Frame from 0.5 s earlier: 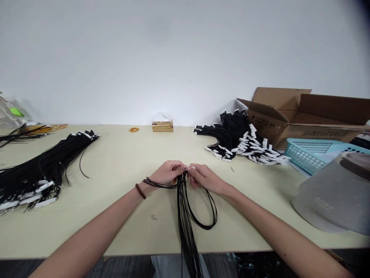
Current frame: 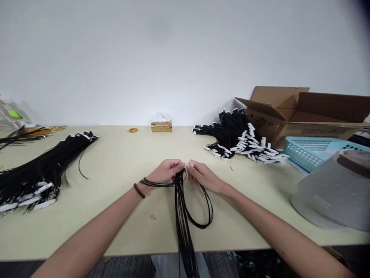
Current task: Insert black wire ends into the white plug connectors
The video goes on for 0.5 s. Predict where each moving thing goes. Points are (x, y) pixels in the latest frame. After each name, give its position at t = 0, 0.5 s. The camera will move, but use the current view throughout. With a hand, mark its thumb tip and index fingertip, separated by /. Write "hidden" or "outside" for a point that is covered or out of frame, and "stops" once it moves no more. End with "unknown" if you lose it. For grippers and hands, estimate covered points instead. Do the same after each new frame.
bundle of black wires with white connector: (181, 197) (174, 190)
left hand: (187, 163)/(182, 172) (173, 153)/(171, 158)
right hand: (186, 165)/(192, 175) (195, 165)/(202, 169)

